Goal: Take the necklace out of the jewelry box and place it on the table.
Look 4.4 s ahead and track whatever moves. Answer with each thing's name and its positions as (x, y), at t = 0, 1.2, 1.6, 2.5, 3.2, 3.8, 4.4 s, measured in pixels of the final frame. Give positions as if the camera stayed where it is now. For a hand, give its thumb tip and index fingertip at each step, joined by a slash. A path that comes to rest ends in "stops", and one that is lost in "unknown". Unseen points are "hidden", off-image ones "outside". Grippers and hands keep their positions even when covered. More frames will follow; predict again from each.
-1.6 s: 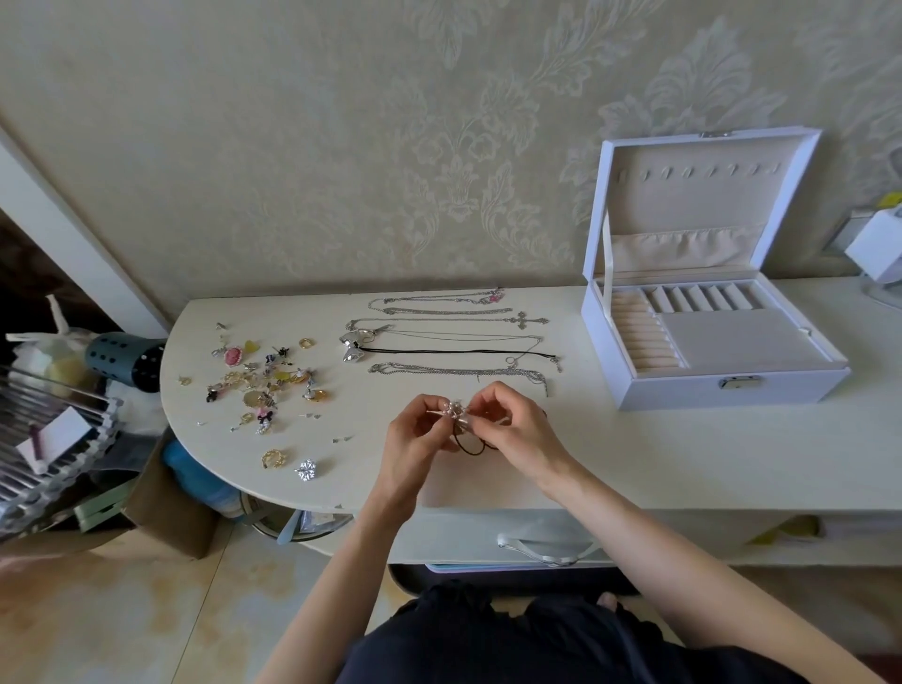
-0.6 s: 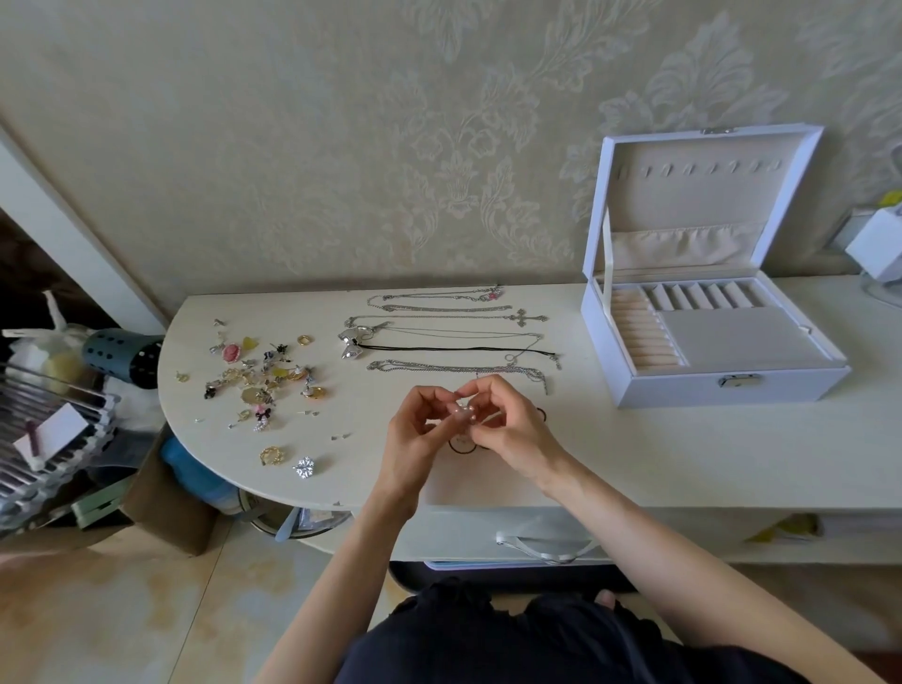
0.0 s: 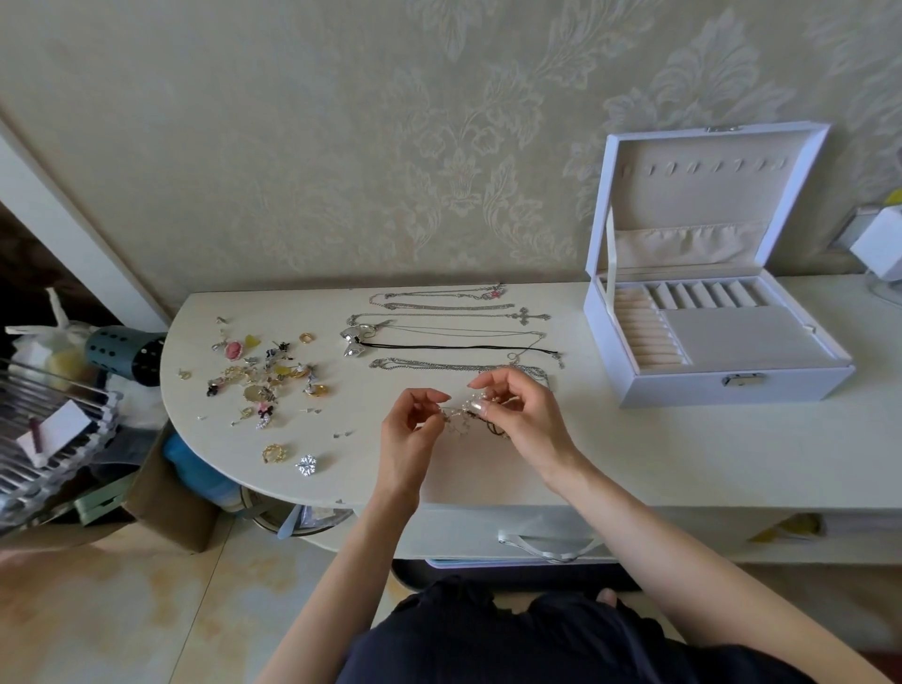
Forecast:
dark cord necklace with gold beads: (486, 419) (476, 432) (484, 425) (497, 419) (484, 421) (493, 435) (495, 456)
pearl and gold chain necklace: (462, 413) (455, 436) (466, 437) (455, 414) (464, 429) (477, 414) (477, 412)
left hand: (438, 421)/(449, 401) (424, 429)/(445, 398) (463, 443)/(467, 429) (416, 401)/(422, 404) (444, 422)/(442, 402) (462, 417)/(463, 419) (447, 401)/(465, 421)
right hand: (479, 405)/(472, 388) (490, 432)/(469, 420) (491, 414)/(482, 409) (514, 401)/(500, 394) (481, 431)/(461, 419) (488, 404)/(487, 401) (486, 404)/(478, 407)

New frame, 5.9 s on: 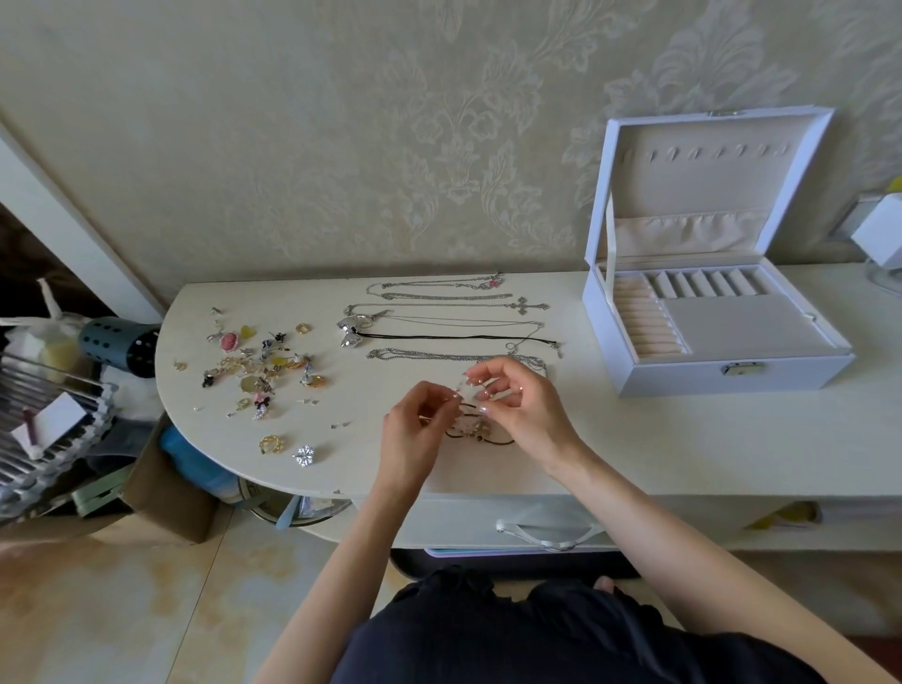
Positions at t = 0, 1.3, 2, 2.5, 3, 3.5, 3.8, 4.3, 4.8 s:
dark cord necklace with gold beads: (476, 429) (461, 400) (461, 415) (467, 406) (455, 411) (454, 410) (463, 407) (453, 414) (452, 415)
pearl and gold chain necklace: (472, 409) (461, 407) (466, 420) (457, 423) (455, 425) (456, 421) (461, 412) (460, 395) (465, 395)
left hand: (454, 403)/(455, 406) (423, 410)/(431, 382) (463, 410)/(462, 409) (432, 392)/(428, 396) (443, 420)/(444, 414) (431, 425)/(430, 414) (427, 426)/(433, 407) (436, 432)/(426, 388) (464, 453)/(428, 386)
right hand: (485, 411)/(467, 379) (498, 412)/(488, 392) (492, 407)/(479, 384) (503, 391)/(488, 381) (466, 426)/(455, 418) (467, 419)/(476, 417) (475, 401)/(488, 400) (488, 389)/(493, 388) (485, 396)/(490, 383)

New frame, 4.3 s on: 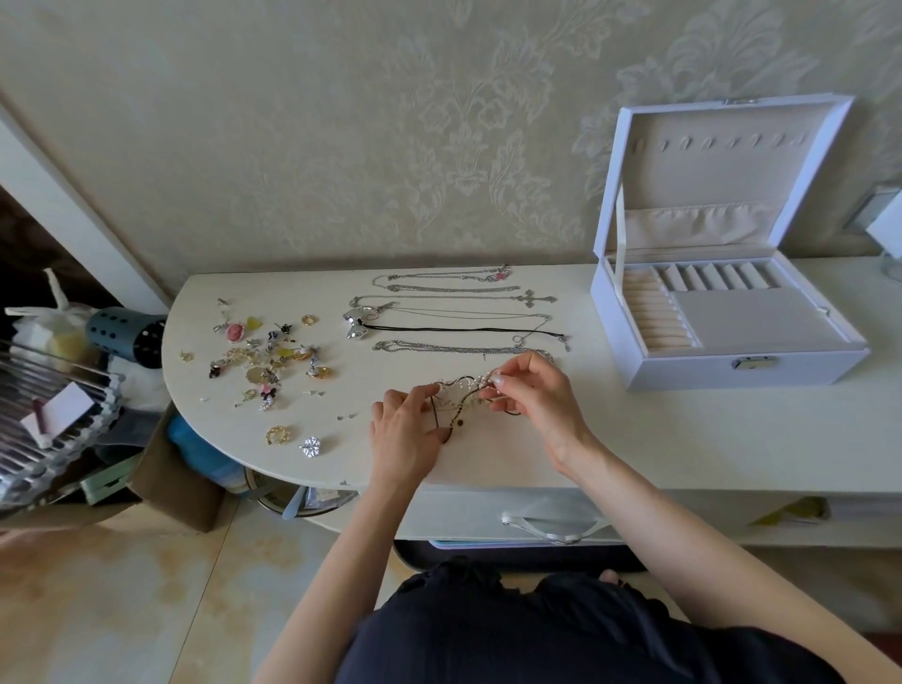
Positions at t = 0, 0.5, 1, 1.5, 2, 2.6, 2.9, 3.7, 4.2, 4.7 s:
dark cord necklace with gold beads: (459, 406) (459, 407) (458, 402) (454, 403) (452, 406) (463, 412) (470, 414) (462, 425) (480, 419) (479, 415)
pearl and gold chain necklace: (467, 388) (472, 388) (482, 390) (458, 398) (452, 394) (455, 389) (457, 392) (438, 401) (442, 401) (452, 401)
left hand: (442, 425)/(432, 380) (470, 445)/(435, 378) (476, 449)/(427, 379) (479, 455)/(431, 382) (477, 454)/(423, 382) (479, 453)/(408, 382) (474, 450)/(396, 385) (412, 418)/(396, 392) (406, 384)/(392, 386) (430, 374)/(426, 378)
right hand: (495, 381)/(500, 381) (492, 389)/(497, 375) (508, 388)/(502, 367) (478, 397)/(472, 398) (486, 408)/(479, 399) (491, 398)/(502, 393) (505, 381)/(505, 374) (468, 407)/(487, 407) (506, 401)/(510, 399) (486, 398)/(481, 378)

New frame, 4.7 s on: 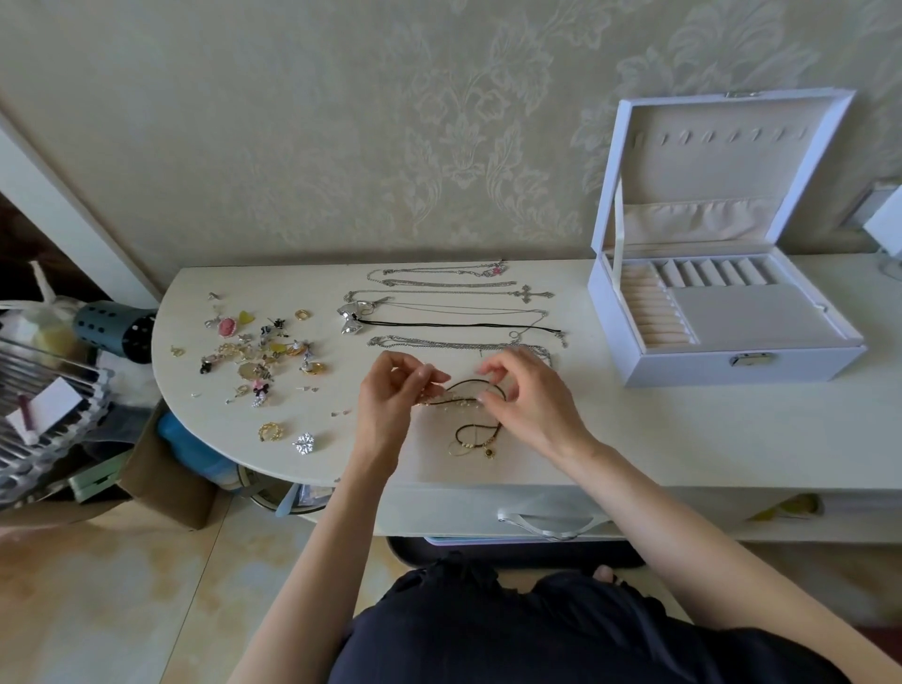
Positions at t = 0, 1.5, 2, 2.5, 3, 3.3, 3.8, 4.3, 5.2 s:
dark cord necklace with gold beads: (475, 412) (467, 424) (467, 424) (467, 424) (467, 424) (465, 428) (448, 409) (442, 403) (489, 389)
pearl and gold chain necklace: (448, 398) (449, 393) (473, 402) (470, 396) (468, 390) (460, 378) (437, 391) (420, 414) (430, 404)
left hand: (426, 370)/(421, 374) (386, 381)/(391, 377) (399, 395)/(401, 385) (466, 373)/(465, 381) (436, 354)/(442, 364) (421, 356)/(424, 367) (405, 365)/(410, 377) (408, 369)/(397, 390) (392, 369)/(395, 396)
right hand: (482, 395)/(478, 375) (497, 395)/(483, 379) (494, 383)/(486, 366) (487, 380)/(480, 364) (472, 394)/(471, 381) (487, 415)/(482, 407) (493, 372)/(471, 374) (468, 395)/(471, 386) (534, 362)/(540, 355)

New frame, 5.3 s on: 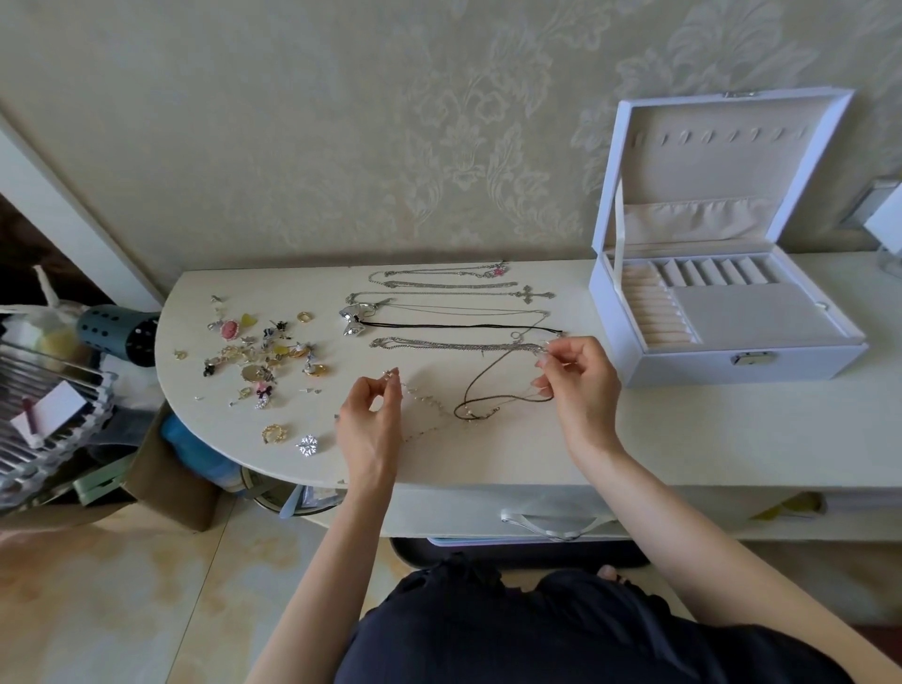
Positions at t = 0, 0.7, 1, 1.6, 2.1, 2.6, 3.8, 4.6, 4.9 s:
dark cord necklace with gold beads: (499, 391) (519, 392) (486, 396) (501, 424) (517, 422) (517, 422) (517, 422) (550, 411) (545, 414)
pearl and gold chain necklace: (427, 409) (437, 420) (441, 417) (447, 411) (472, 397) (468, 375) (455, 369) stops
left hand: (392, 372)/(396, 397) (402, 369)/(404, 390) (422, 358)/(426, 375) (444, 344)/(441, 364) (445, 359)/(441, 368) (407, 371)/(407, 376) (393, 359)/(392, 354) (533, 429)/(529, 417) (523, 436)/(513, 425)
right hand: (547, 358)/(550, 352) (517, 388)/(520, 390) (500, 400)/(506, 403) (528, 403)/(512, 406) (485, 355)/(488, 369) (528, 342)/(518, 327) (525, 367)/(515, 365) (563, 440)/(559, 419) (553, 421)/(562, 420)

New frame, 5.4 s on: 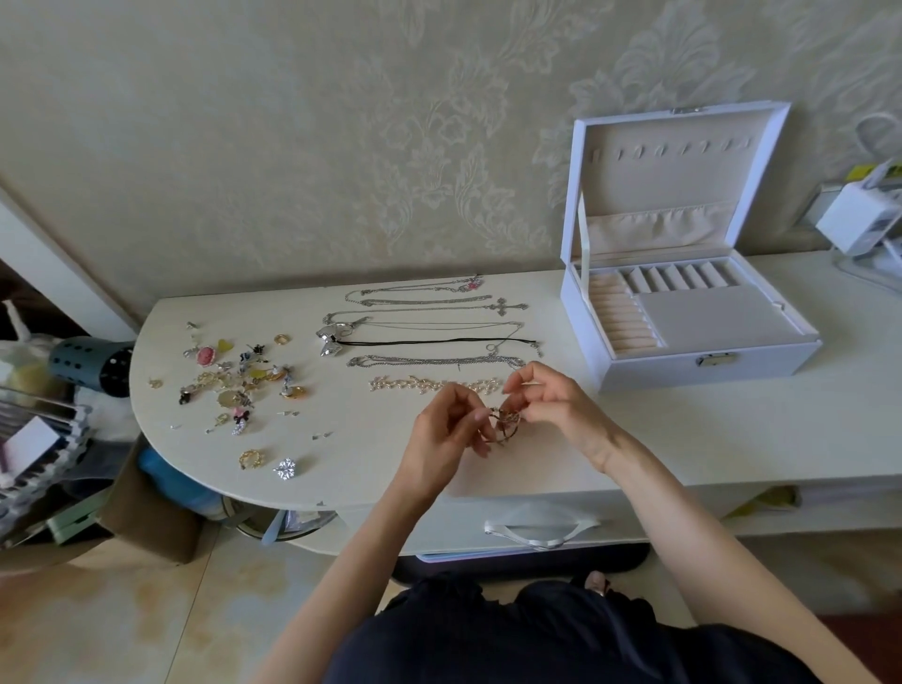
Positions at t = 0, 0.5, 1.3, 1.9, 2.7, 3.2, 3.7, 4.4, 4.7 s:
dark cord necklace with gold beads: (500, 422) (483, 426) (476, 414) (474, 409) (492, 426) (485, 417) (489, 424) (489, 432) (471, 425)
left hand: (479, 411)/(477, 417) (471, 402)/(479, 409) (441, 385)/(459, 391) (400, 373)/(428, 393) (436, 425)/(448, 404) (449, 403)/(458, 399) (434, 393)/(438, 401) (449, 398)/(454, 396) (413, 388)/(414, 386)
right hand: (523, 417)/(504, 398) (505, 397)/(504, 406) (501, 393)/(498, 401) (529, 373)/(537, 387) (517, 392)/(523, 407) (481, 400)/(480, 407) (525, 363)/(510, 380) (488, 405)/(464, 368) (484, 390)/(477, 407)

